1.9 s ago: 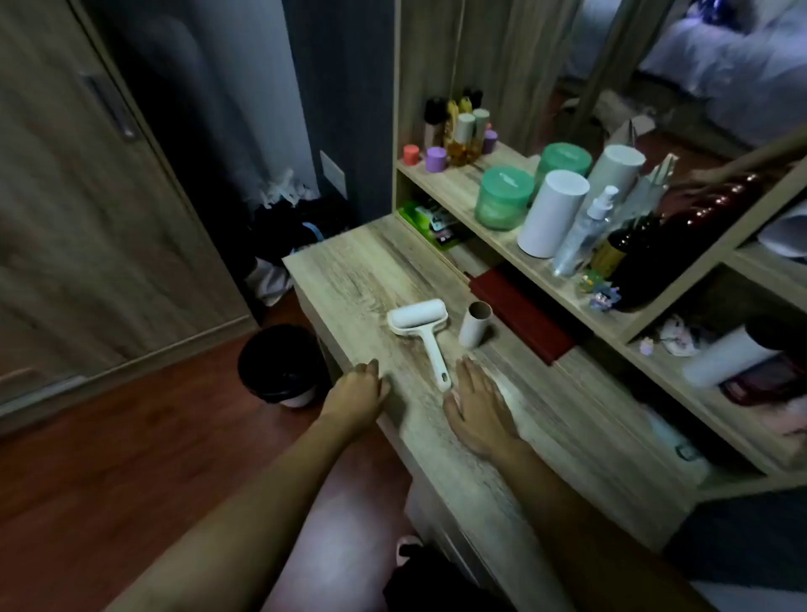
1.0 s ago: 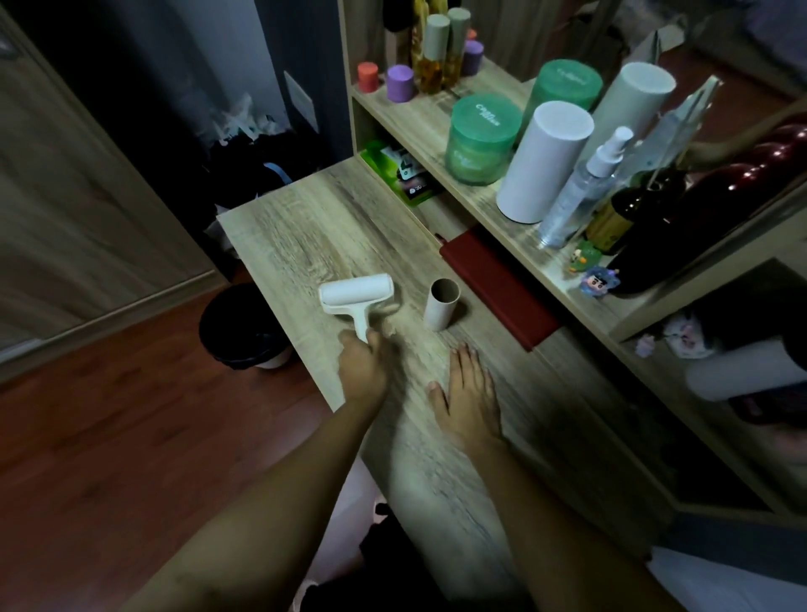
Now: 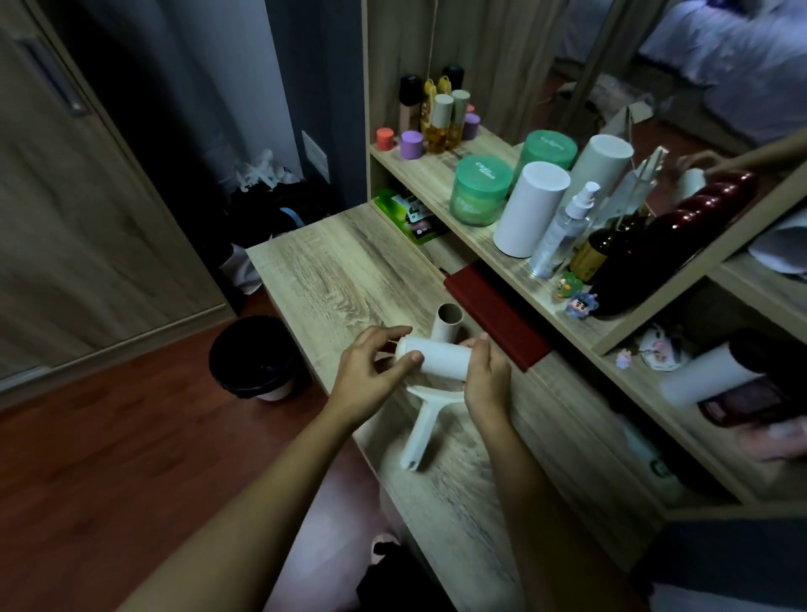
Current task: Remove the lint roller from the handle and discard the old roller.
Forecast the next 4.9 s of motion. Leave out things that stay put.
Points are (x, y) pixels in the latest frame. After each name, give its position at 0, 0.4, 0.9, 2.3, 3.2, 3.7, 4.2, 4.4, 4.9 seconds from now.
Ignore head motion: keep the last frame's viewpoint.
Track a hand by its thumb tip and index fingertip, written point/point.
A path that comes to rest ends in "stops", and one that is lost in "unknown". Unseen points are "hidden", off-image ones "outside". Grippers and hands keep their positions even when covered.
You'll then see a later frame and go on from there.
white plastic lint roller handle: (432, 403) (442, 405) (444, 400) (461, 444) (469, 456) stops
white lint roll: (438, 358) (447, 361) (453, 353) (442, 388) (421, 387) (424, 383) (403, 386) (399, 386) (415, 391)
left hand: (419, 353)/(412, 331) (425, 357)/(412, 345) (428, 345)/(416, 332) (411, 374)/(410, 369) (390, 377)/(393, 379) (393, 376)/(389, 371) (373, 371)/(365, 378) (370, 372)/(360, 379) (388, 375)/(381, 376)
right hand: (482, 333)/(457, 348) (496, 335)/(466, 348) (502, 330)/(472, 342) (482, 362)/(456, 377) (470, 383)/(472, 403) (455, 368)/(447, 362) (451, 379)/(450, 368) (449, 379)/(448, 369) (455, 354)/(451, 353)

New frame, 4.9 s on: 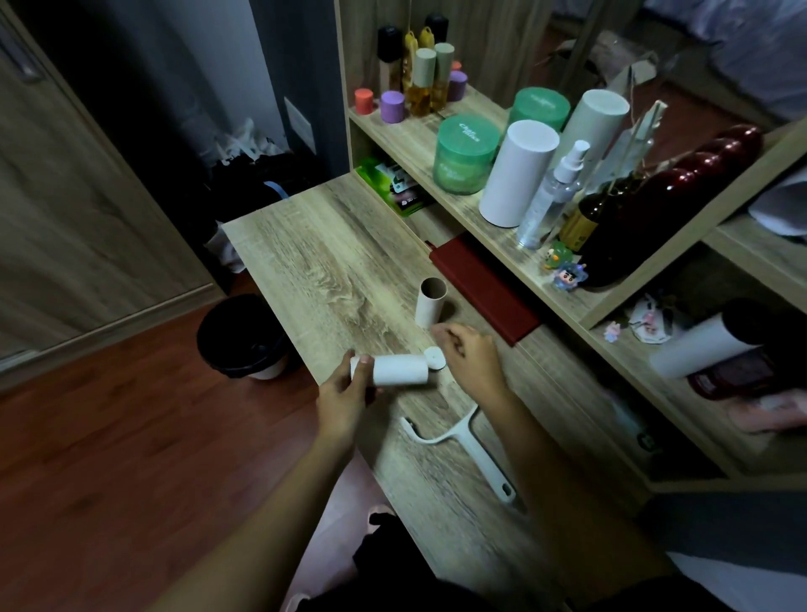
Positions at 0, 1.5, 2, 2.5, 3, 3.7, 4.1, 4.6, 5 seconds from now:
white lint roll: (395, 370) (466, 324) (298, 337) (233, 346) (224, 310) (257, 345) stops
round white end cap: hidden (410, 377) (383, 381) (351, 386) hidden hidden hidden hidden hidden
left hand: (367, 354)/(362, 354) (412, 393)/(405, 353) (226, 381)/(216, 359) (149, 367)/(142, 356) (153, 315)/(148, 312) (204, 333)/(199, 337) (203, 331)/(198, 337) (110, 259)/(100, 266) (1, 180)/outside
right hand: (437, 330)/(434, 329) (460, 329)/(468, 328) (258, 360)/(273, 353) (177, 355)/(197, 352) (182, 293)/(204, 297) (235, 338)/(249, 336) (235, 329)/(254, 327) (152, 252)/(177, 250) (72, 163)/(117, 160)

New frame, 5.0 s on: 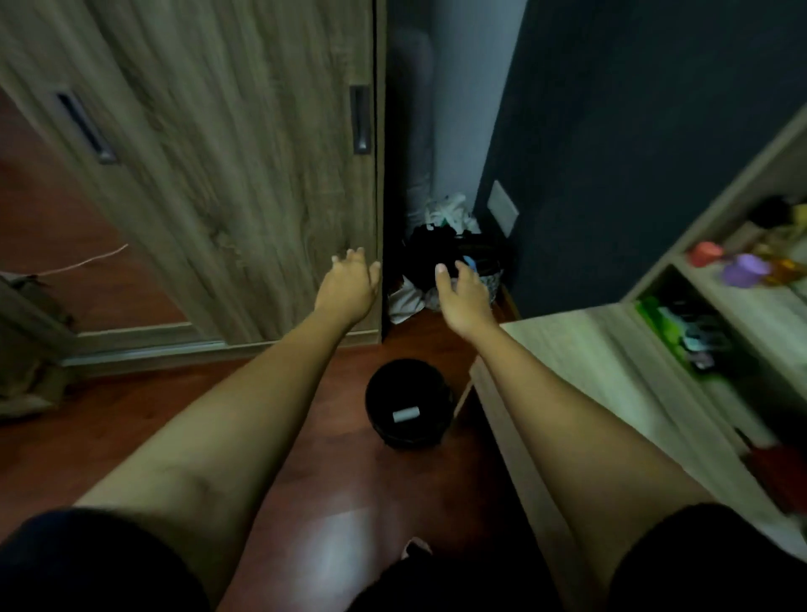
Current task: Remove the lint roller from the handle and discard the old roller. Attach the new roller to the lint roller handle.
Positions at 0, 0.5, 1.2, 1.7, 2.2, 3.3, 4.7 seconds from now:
white lint roll: (646, 460) (646, 460) (680, 492) (674, 469) (701, 464) (676, 433) (651, 457)
left hand: (375, 265)/(357, 253) (557, 464)/(539, 417) outside (766, 607)/(732, 567) outside outside (798, 549)/outside
right hand: (440, 267)/(457, 262) (641, 491)/(674, 452) (783, 546)/(786, 492) outside outside outside/(804, 529) outside

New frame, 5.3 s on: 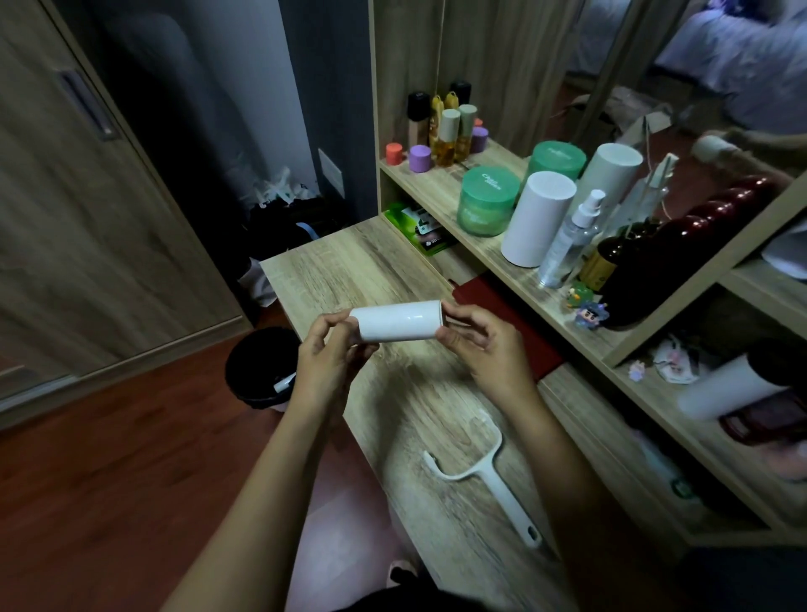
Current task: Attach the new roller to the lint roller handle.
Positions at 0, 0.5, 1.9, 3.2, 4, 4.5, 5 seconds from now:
white plastic lint roller handle: (484, 467) (484, 467) (467, 388) (425, 388) (423, 380) (410, 380) (428, 379)
white lint roll: (397, 322) (405, 310) (403, 371) (390, 349) (390, 347) (394, 335) (407, 329)
round white end cap: (443, 315) (444, 307) (418, 406) hidden hidden hidden hidden
left hand: (352, 322)/(355, 322) (363, 301)/(366, 306) (387, 347)/(392, 344) (416, 375)/(393, 324) (410, 371)/(378, 334) (398, 354)/(395, 296) (323, 272)/(321, 229)
right hand: (437, 334)/(439, 307) (437, 325)/(444, 296) (457, 343)/(460, 367) (437, 332)/(437, 342) (433, 331)/(419, 346) (421, 370)/(401, 381) (442, 370)/(427, 397)

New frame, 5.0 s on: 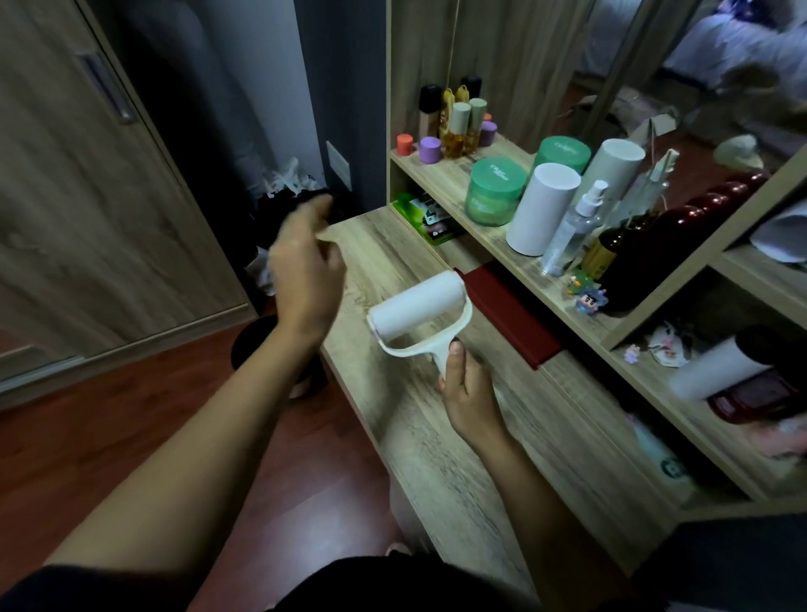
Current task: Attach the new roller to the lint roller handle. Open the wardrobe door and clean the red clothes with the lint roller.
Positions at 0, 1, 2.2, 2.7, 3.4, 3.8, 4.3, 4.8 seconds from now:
white plastic lint roller handle: (438, 346) (295, 329) (123, 115) (134, 74) (124, 49) (86, 45) outside outside
white lint roll: (417, 304) (276, 284) (100, 86) (116, 47) (107, 23) (65, 19) outside outside
wooden sliding wardrobe door: (88, 202) (88, 202) (88, 202) outside outside outside outside outside
left hand: (341, 248)/(340, 208) (231, 305)/(243, 274) (58, 136)/(58, 122) (104, 115)/(101, 113) (82, 110)/(77, 109) (26, 111)/(34, 105) outside outside
right hand: (450, 343)/(435, 369) (280, 335)/(282, 352) (108, 119)/(121, 133) (121, 76)/(134, 87) (111, 51)/(120, 64) (74, 52)/(77, 62) outside outside

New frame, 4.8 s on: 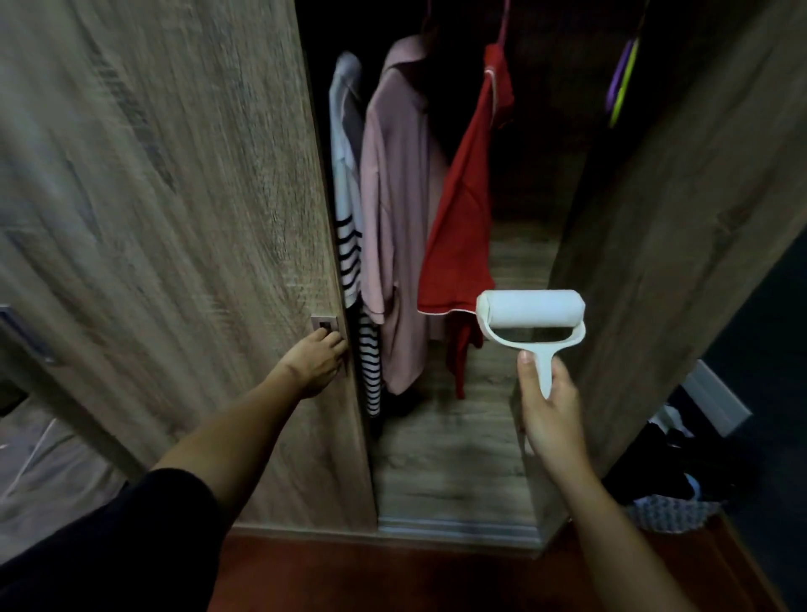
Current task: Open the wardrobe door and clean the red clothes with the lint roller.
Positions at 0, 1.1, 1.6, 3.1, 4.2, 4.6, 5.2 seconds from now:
white plastic lint roller handle: (542, 351) (546, 289) (520, 194) (416, 269) (407, 301) (442, 183) (453, 208)
white lint roll: (531, 309) (540, 250) (517, 157) (400, 247) (390, 287) (424, 150) (437, 186)
wooden sliding wardrobe door: (170, 278) (179, 210) stops
red polo shirt: (463, 227) (457, 220) (433, 218) (412, 189) (408, 188) (396, 194) (402, 181)
left hand: (341, 361)/(338, 347) (435, 242)/(412, 230) (344, 210)/(343, 218) (307, 196)/(321, 210) (308, 196)/(323, 207) (304, 193)/(318, 205) (308, 191)/(316, 192)
right hand: (521, 351)/(513, 370) (531, 289)/(520, 294) (500, 211)/(499, 209) (415, 275)/(412, 286) (411, 293)/(413, 305) (436, 210)/(425, 218) (450, 226)/(442, 236)

